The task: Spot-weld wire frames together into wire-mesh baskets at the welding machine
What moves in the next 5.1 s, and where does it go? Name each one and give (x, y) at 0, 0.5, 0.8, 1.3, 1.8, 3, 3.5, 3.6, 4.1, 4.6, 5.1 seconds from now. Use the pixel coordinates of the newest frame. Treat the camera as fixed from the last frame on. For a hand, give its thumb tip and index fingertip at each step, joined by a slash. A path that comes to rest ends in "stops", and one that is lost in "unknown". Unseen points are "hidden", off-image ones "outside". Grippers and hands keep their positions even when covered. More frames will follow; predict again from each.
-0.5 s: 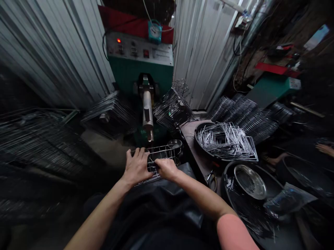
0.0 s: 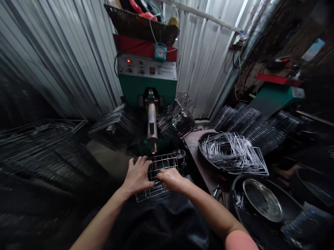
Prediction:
wire-mesh basket: (157, 176) (155, 174) (155, 173) (154, 169) (153, 160) (133, 172) (135, 185) (129, 190) (129, 185) (131, 177) (130, 178)
left hand: (151, 181)/(150, 162) (148, 177)/(150, 160) (148, 177)/(148, 159) (150, 167)/(149, 153) (150, 157)/(148, 146) (134, 187)/(126, 159) (145, 190)/(144, 163) (146, 191)/(146, 165) (146, 184)/(149, 163) (141, 181)/(146, 160) (141, 180)/(145, 159)
right hand: (161, 181)/(158, 181) (158, 178)/(156, 177) (157, 178)/(155, 177) (156, 167)/(154, 167) (163, 156)/(160, 154) unknown

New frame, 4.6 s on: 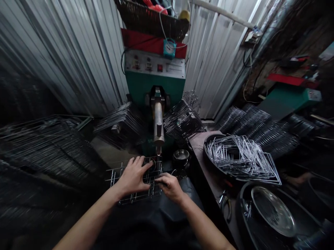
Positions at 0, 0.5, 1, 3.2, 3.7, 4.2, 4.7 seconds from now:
wire-mesh basket: hidden hidden hidden hidden hidden (152, 182) (159, 177)
left hand: (146, 184)/(151, 163) (145, 183)/(151, 162) (149, 175)/(152, 157) unknown
right hand: (157, 184)/(153, 182) (156, 183)/(152, 181) (157, 176)/(154, 174) (263, 208)/(266, 212) (246, 230)/(246, 226) (252, 239)/(252, 238) (251, 217)/(245, 212)

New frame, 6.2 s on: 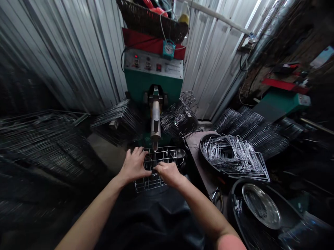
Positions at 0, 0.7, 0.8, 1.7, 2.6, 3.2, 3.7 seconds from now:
wire-mesh basket: (156, 169) (155, 162) (155, 159) (151, 159) (132, 179) (130, 177) (132, 174)
left hand: (149, 169)/(148, 153) (151, 158)/(149, 145) (151, 157)/(149, 144) (141, 158)/(130, 145) (145, 179)/(149, 160) (143, 177)/(148, 158) (145, 169)/(149, 152)
right hand: (157, 171)/(154, 170) (162, 158)/(159, 154) (164, 157)/(161, 154) (192, 186)/(190, 183) (155, 176)/(152, 175) (153, 178)/(149, 176) (154, 169)/(150, 168)

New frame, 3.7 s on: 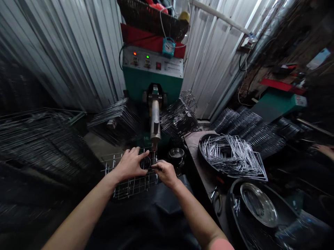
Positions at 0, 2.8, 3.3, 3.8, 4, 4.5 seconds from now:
wire-mesh basket: hidden (145, 179) (149, 178) (152, 173) (152, 173) (156, 172)
left hand: (144, 170)/(148, 152) (134, 183)/(128, 164) (141, 185)/(135, 165) (144, 182)/(137, 161) (143, 182)/(137, 161) (149, 182)/(148, 163)
right hand: (153, 170)/(150, 169) (253, 203)/(254, 204) (246, 232)/(244, 233) (227, 198)/(225, 198) (195, 198)/(194, 199) (160, 176)/(156, 174)

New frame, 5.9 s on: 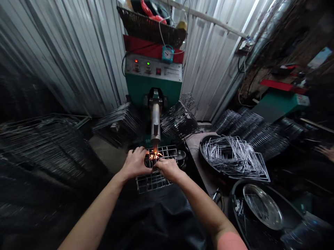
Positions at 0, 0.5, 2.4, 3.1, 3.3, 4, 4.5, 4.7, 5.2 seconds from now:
wire-mesh basket: (157, 169) (156, 163) (153, 161) (132, 180) (132, 181) (132, 177) (132, 175) (133, 174) (135, 177)
left hand: (151, 168)/(149, 154) (152, 160)/(148, 148) (139, 166)/(133, 147) (149, 183)/(152, 160) (149, 182)/(152, 161) (145, 177)/(149, 159) (147, 171)/(149, 154) stops
right hand: (157, 169)/(154, 167) (158, 161)/(158, 155) (176, 189)/(172, 186) (159, 177)/(156, 177) (158, 185)/(154, 179) (153, 177)/(150, 175) (153, 170)/(151, 170) stops

